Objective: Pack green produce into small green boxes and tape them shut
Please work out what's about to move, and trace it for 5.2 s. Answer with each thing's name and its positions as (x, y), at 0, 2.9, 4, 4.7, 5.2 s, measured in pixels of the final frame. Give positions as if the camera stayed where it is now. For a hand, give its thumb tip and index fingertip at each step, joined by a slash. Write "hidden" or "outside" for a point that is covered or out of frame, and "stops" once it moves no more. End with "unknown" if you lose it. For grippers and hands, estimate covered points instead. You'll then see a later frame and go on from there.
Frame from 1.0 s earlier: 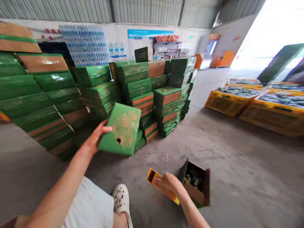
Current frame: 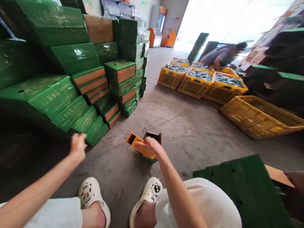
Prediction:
orange tape dispenser: (140, 145) (130, 152) (130, 154) (129, 144) (125, 157)
small green produce box: (152, 148) (120, 167) (119, 168) (126, 166) (123, 167)
right hand: (135, 142)/(143, 147) (130, 161)/(130, 152) (129, 167)/(130, 153) (128, 146)/(135, 147) (123, 155)/(130, 160)

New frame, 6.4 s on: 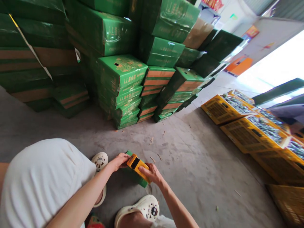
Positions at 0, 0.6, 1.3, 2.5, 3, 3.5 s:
orange tape dispenser: (139, 168) (140, 168) hidden (139, 166) (144, 170) (148, 174)
left hand: (133, 158)/(131, 160) (119, 148)/(118, 150) (119, 150)/(121, 152) (118, 174)/(133, 152) unknown

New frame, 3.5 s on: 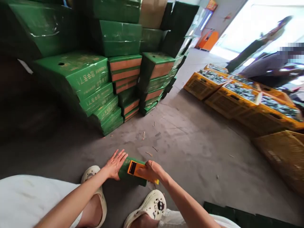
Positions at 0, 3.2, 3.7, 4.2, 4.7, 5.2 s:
orange tape dispenser: (142, 172) (155, 182) (157, 180) (155, 182) (151, 185) (148, 186)
small green produce box: (132, 172) (126, 174) (129, 173) (131, 175) (130, 181) (130, 181)
left hand: (119, 181)/(129, 157) (129, 186)/(146, 178) (115, 179)/(130, 163) (129, 186)/(125, 168) (135, 170)/(134, 175) (135, 172)/(132, 172)
right hand: (138, 173)/(147, 175) (152, 183)/(156, 178) (155, 181)/(158, 174) unknown

